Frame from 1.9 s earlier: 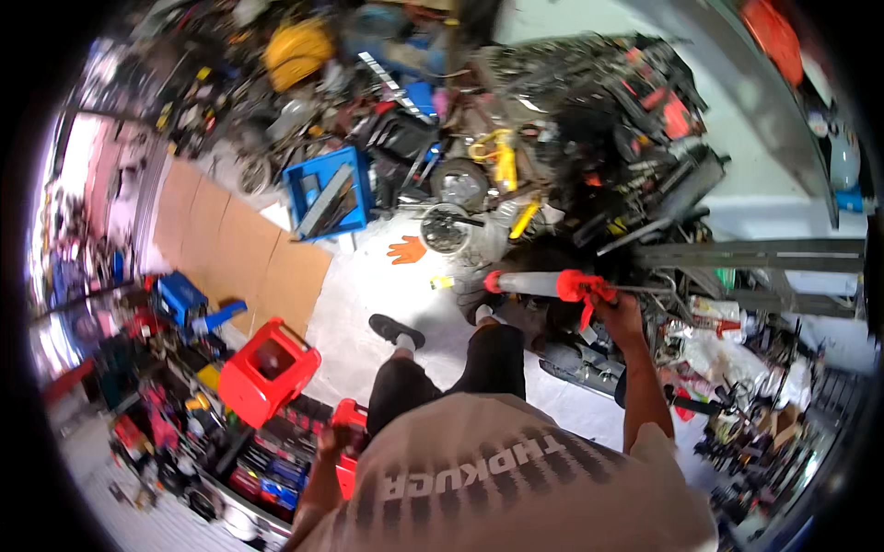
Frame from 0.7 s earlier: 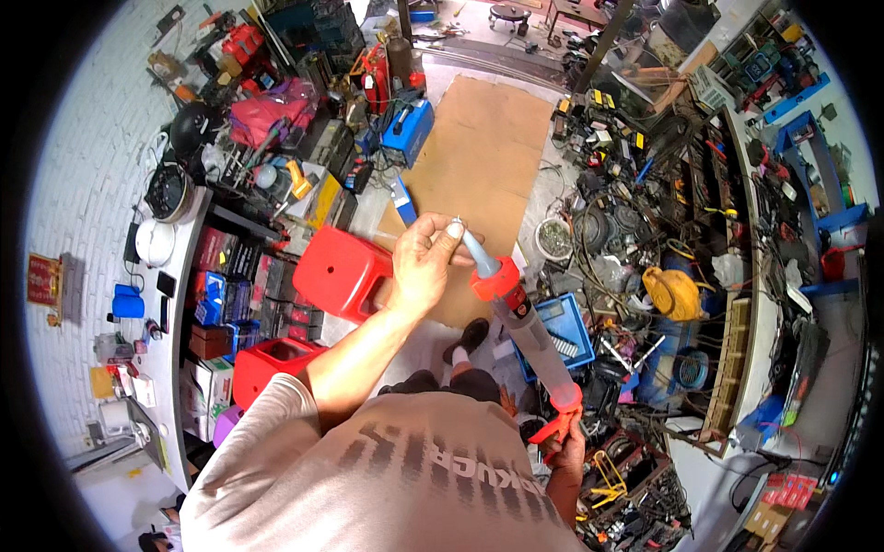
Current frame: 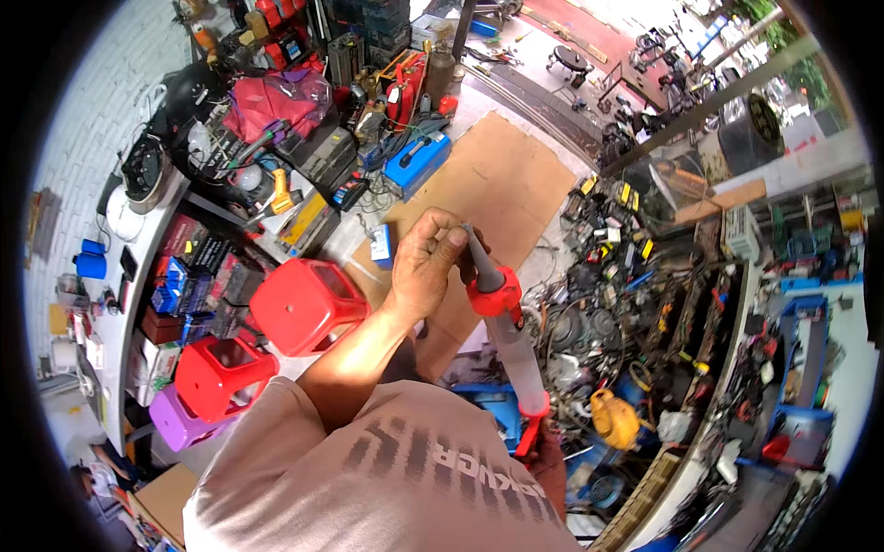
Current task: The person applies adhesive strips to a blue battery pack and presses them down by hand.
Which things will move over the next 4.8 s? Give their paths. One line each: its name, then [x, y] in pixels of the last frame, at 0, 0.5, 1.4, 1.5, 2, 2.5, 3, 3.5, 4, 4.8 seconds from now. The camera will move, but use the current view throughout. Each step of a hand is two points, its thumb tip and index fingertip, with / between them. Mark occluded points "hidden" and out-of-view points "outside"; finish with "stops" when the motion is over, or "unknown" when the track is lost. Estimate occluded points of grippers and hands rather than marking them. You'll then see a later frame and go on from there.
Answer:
clear caulking gun with orange handle: [514, 352] [550, 253] [627, 150] [628, 144] [629, 91] [634, 66] [648, 38] [658, 45] [660, 31] [666, 60]
left hand: [464, 230]/[470, 228] [466, 159]/[471, 168] [501, 137]/[506, 145] [504, 129]/[511, 135] [529, 71]/[534, 77] [538, 45]/[537, 49] [558, 16]/[562, 18] [588, 21]/[587, 24] [605, 23]/[603, 25] [615, 25]/[613, 26]
right hand: [548, 421]/[531, 428] [631, 339]/[617, 352] [711, 168]/[708, 173] [712, 165]/[709, 170] [707, 113]/[708, 128] [703, 82]/[704, 101] [702, 50]/[705, 63] [705, 58]/[715, 73] [713, 42]/[720, 49] [696, 73]/[699, 74]

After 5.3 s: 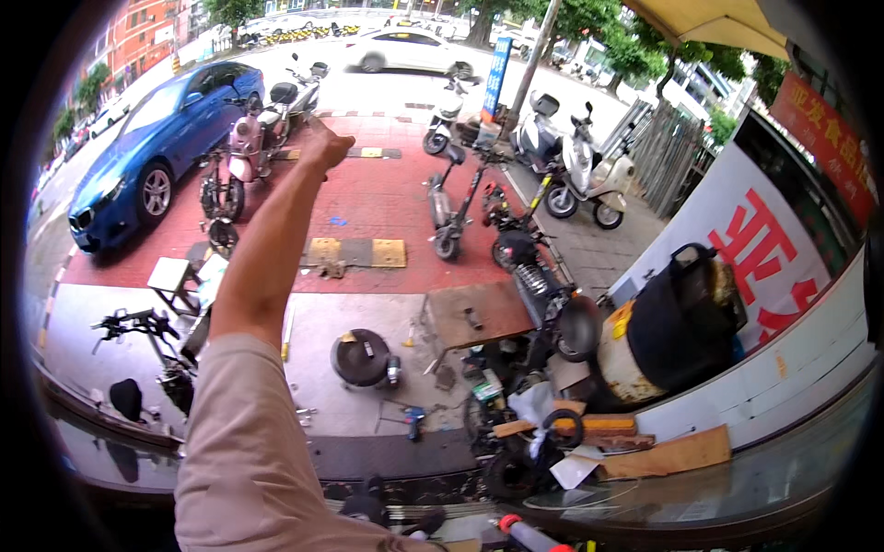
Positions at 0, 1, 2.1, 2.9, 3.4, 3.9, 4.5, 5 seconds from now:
clear caulking gun with orange handle: [536, 540] [431, 494] hidden hidden outside outside stops
left hand: [344, 182]/[345, 187] [360, 487]/[386, 473] unknown
right hand: outside [499, 520]/[498, 511] outside unknown

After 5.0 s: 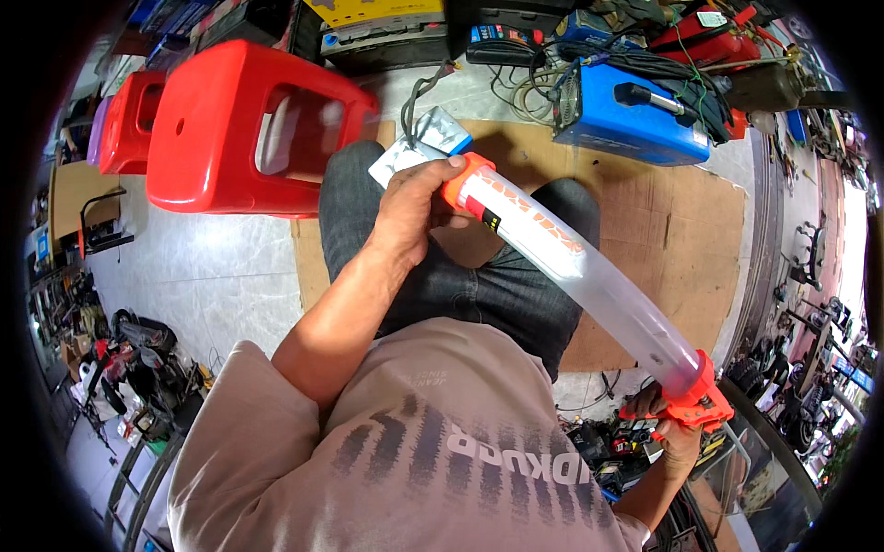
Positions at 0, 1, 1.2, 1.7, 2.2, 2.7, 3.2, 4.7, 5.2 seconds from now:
clear caulking gun with orange handle: [597, 279] [569, 287] [570, 290] [569, 294] [565, 299] [545, 319] [535, 332] [520, 346] [543, 348]
left hand: [454, 158]/[473, 169] [460, 172]/[476, 182] [456, 172]/[474, 181] [455, 174]/[474, 184] [452, 176]/[472, 185] [426, 179]/[460, 174] [422, 174]/[468, 166] [417, 166]/[468, 158] [434, 174]/[482, 170]
right hand: [666, 428]/[662, 403] [626, 440]/[630, 420] [619, 445]/[629, 422] [614, 446]/[629, 425] [615, 448]/[641, 428] [626, 445]/[639, 437] [637, 466]/[651, 459] [643, 511]/[660, 503] [672, 488]/[682, 482]

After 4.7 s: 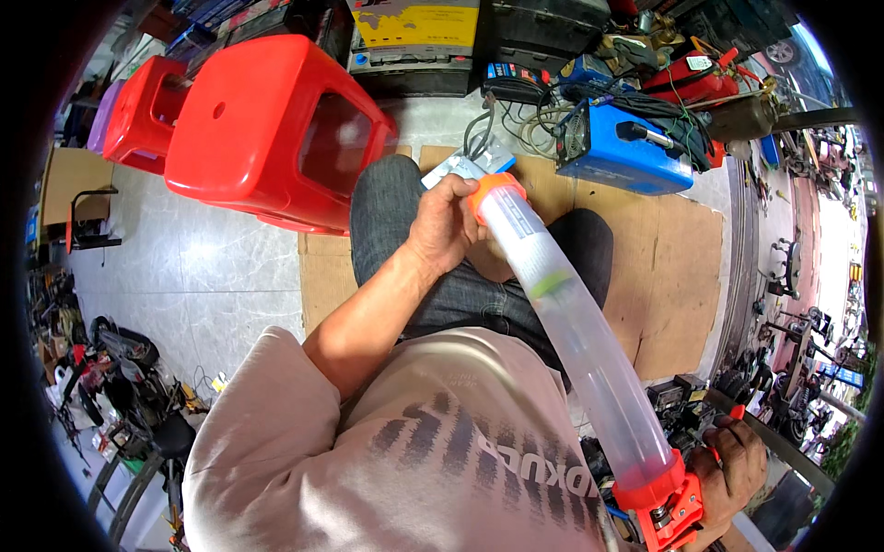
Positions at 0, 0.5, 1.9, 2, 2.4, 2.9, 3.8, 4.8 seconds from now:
clear caulking gun with orange handle: [576, 331] [588, 337] [666, 267] [667, 277] [691, 246] [693, 247] [693, 245] [688, 230]
left hand: [473, 180]/[513, 178] [488, 188]/[523, 190] [528, 229]/[537, 199] [534, 228]/[538, 201] [539, 227]/[539, 196] [545, 221]/[546, 197] [543, 229]/[548, 199] [546, 221]/[544, 183]
right hand: [687, 469]/[704, 453] [701, 454]/[711, 444] [762, 397]/[781, 377] [773, 396]/[793, 373] [793, 386]/[813, 363] [797, 386]/[818, 362] [804, 377]/[831, 343] [806, 365]/[829, 333]

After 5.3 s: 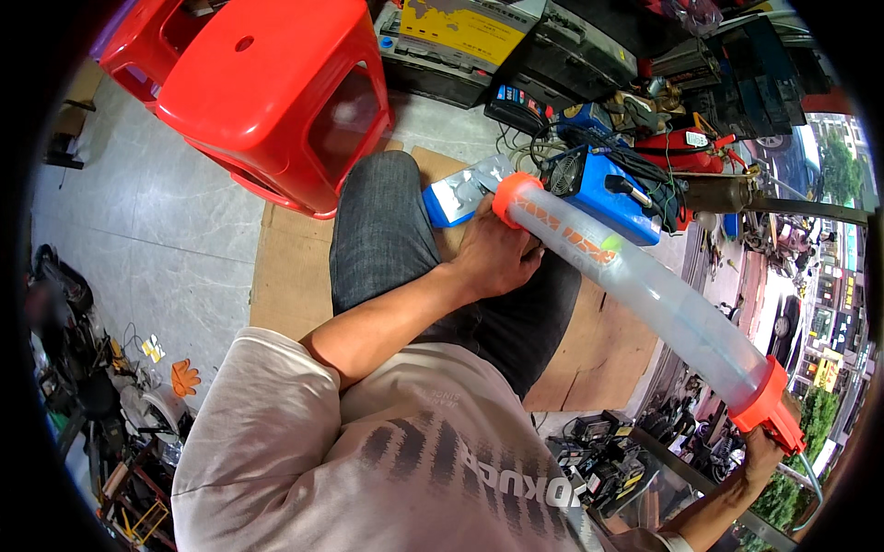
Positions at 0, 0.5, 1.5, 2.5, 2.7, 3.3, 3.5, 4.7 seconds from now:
clear caulking gun with orange handle: [652, 290] [644, 301] [655, 288] [721, 268] [708, 291] [710, 457] [717, 548] hidden
left hand: [535, 253]/[546, 218] [536, 255]/[541, 229] [537, 258]/[534, 233] [568, 283]/[581, 244] [551, 326]/[567, 300] [418, 342]/[395, 306] [211, 291]/[223, 299] [313, 266]/[315, 249]
right hand: [742, 416]/[772, 391] [742, 416]/[759, 401] [748, 407]/[761, 390] [731, 432]/[741, 421] [729, 429]/[738, 423] [733, 515]/[713, 515] outside unknown

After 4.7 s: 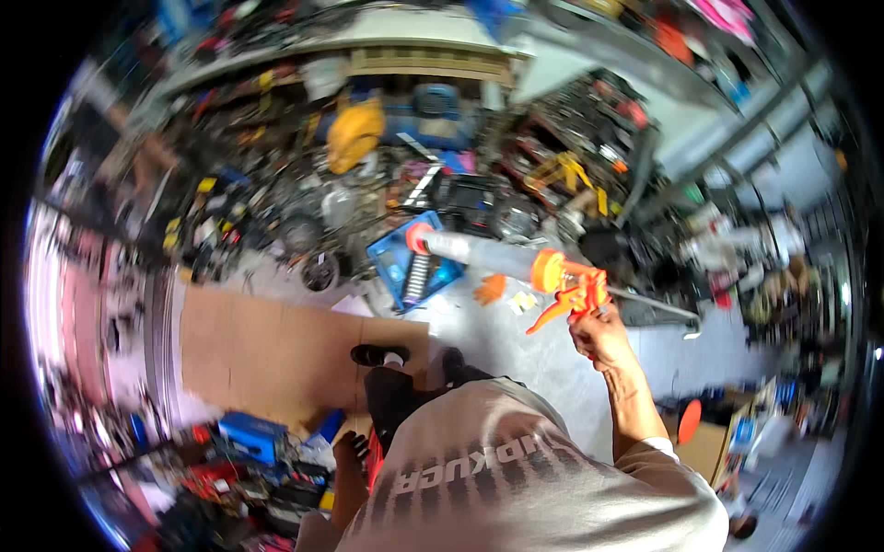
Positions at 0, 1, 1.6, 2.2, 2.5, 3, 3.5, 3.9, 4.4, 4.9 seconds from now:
clear caulking gun with orange handle: [508, 261] [650, 240] [611, 189] [601, 180] [599, 181] [606, 173] hidden hidden hidden hidden
left hand: [348, 431]/[352, 431] [357, 321]/[359, 325] [487, 372]/[481, 378] [520, 359]/[514, 366] [528, 368]/[520, 377] [535, 357]/[526, 365] [506, 370]/[500, 381] [537, 220]/[528, 212] [349, 350]/[345, 353] [538, 499]/[541, 490]
right hand: [571, 319]/[578, 325] [648, 263]/[647, 267] [610, 198]/[609, 200] [593, 183]/[590, 184] [598, 181]/[595, 182] [606, 181]/[601, 187] [603, 287]/[602, 292] [555, 253]/[558, 256] [455, 233]/[465, 231] [256, 292]/[264, 284]

